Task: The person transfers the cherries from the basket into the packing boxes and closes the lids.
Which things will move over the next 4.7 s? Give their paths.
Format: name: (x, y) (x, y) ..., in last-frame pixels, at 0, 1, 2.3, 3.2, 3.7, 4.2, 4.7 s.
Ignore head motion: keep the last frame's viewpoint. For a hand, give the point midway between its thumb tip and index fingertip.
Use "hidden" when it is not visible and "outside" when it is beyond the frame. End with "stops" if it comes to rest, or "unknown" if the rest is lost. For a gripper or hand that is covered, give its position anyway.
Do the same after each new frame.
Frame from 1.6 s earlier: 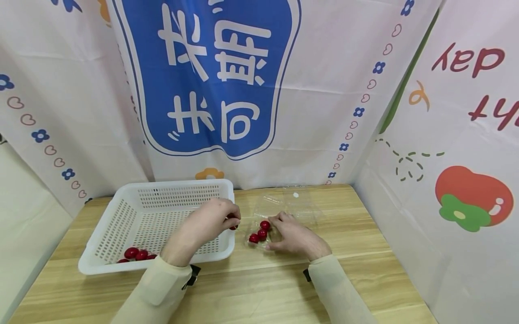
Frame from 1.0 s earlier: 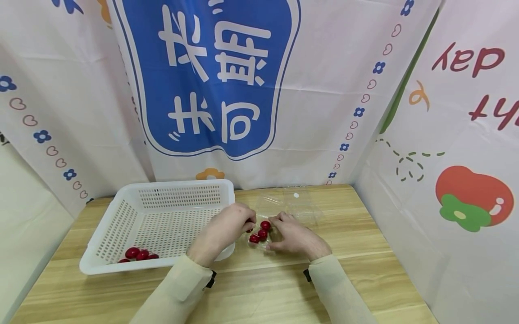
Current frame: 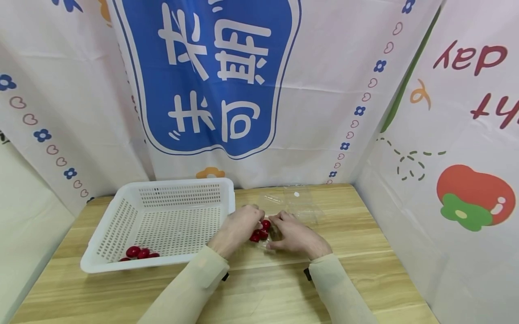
clear plastic clamshell box: (264, 226) (264, 225) (266, 234) stops
red cherry: hidden (257, 223) (260, 234) stops
left hand: (254, 224) (260, 246) (251, 259) (262, 268) stops
right hand: (260, 231) (261, 231) (265, 243) (265, 221) (264, 209) (264, 216) (264, 210)

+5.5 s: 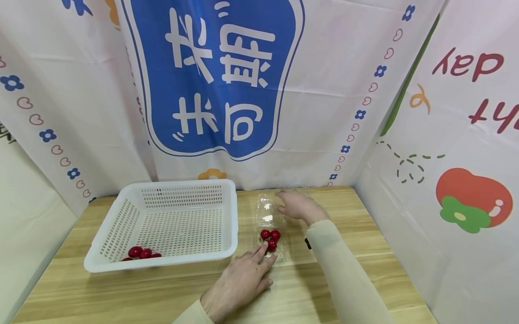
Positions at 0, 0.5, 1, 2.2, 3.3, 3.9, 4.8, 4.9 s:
left hand: (268, 266) (271, 258) (272, 255) (275, 258) (266, 253) (266, 255) (259, 237) (258, 233)
right hand: (268, 200) (271, 196) (273, 201) (277, 228) (281, 238) (281, 231) (286, 232) (286, 233)

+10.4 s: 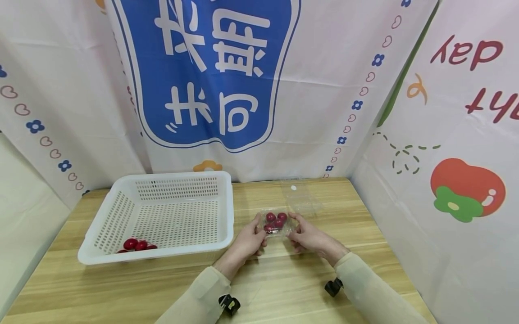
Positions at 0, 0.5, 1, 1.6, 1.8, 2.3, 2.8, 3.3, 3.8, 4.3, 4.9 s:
clear plastic clamshell box: (276, 222) (275, 222) (274, 224) (275, 224) (274, 223) (269, 223) (265, 220) (257, 210) (249, 200) (245, 191) (245, 190)
red cherry: (271, 217) (271, 217) (269, 218) (269, 216) (269, 216) (269, 216) (266, 213) (257, 204) (248, 194) (242, 187) (241, 184)
left hand: (255, 222) (255, 223) (256, 225) (264, 226) (264, 220) (241, 209) (221, 204) (208, 206) stops
right hand: (281, 223) (284, 222) (283, 222) (275, 223) (272, 224) (264, 226) (260, 225) (251, 214) (244, 201) (239, 192) (239, 189)

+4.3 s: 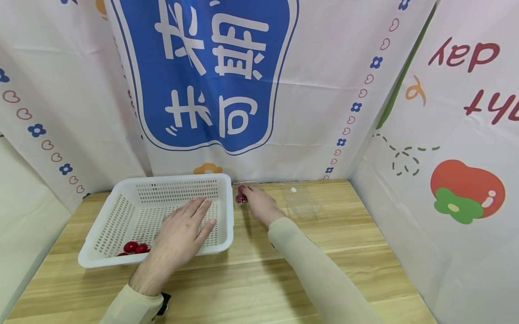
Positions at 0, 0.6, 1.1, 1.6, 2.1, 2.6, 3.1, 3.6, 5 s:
clear clamshell box with white sticker: (300, 200) (300, 200) (300, 200) (300, 200) (300, 201) (299, 204) (298, 206) (292, 208) (286, 208)
right hand: (239, 194) (239, 192) (257, 191) (284, 190) (300, 192) (298, 204) (297, 209) (289, 212) (283, 215)

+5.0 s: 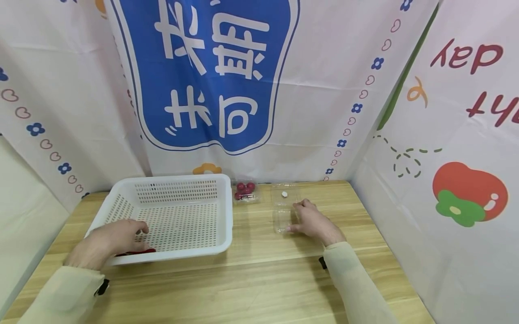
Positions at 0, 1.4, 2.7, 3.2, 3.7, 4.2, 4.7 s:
clear clamshell box with white sticker: (285, 209) (285, 209) (279, 212) (272, 216) stops
red cherry: hidden (143, 241) (185, 220) (205, 219) (223, 217) (242, 217) (259, 222)
left hand: (141, 239) (141, 246) (185, 220) (204, 217) (222, 216) (240, 216) (257, 221)
right hand: (283, 216) (283, 216) (276, 219) (270, 223) stops

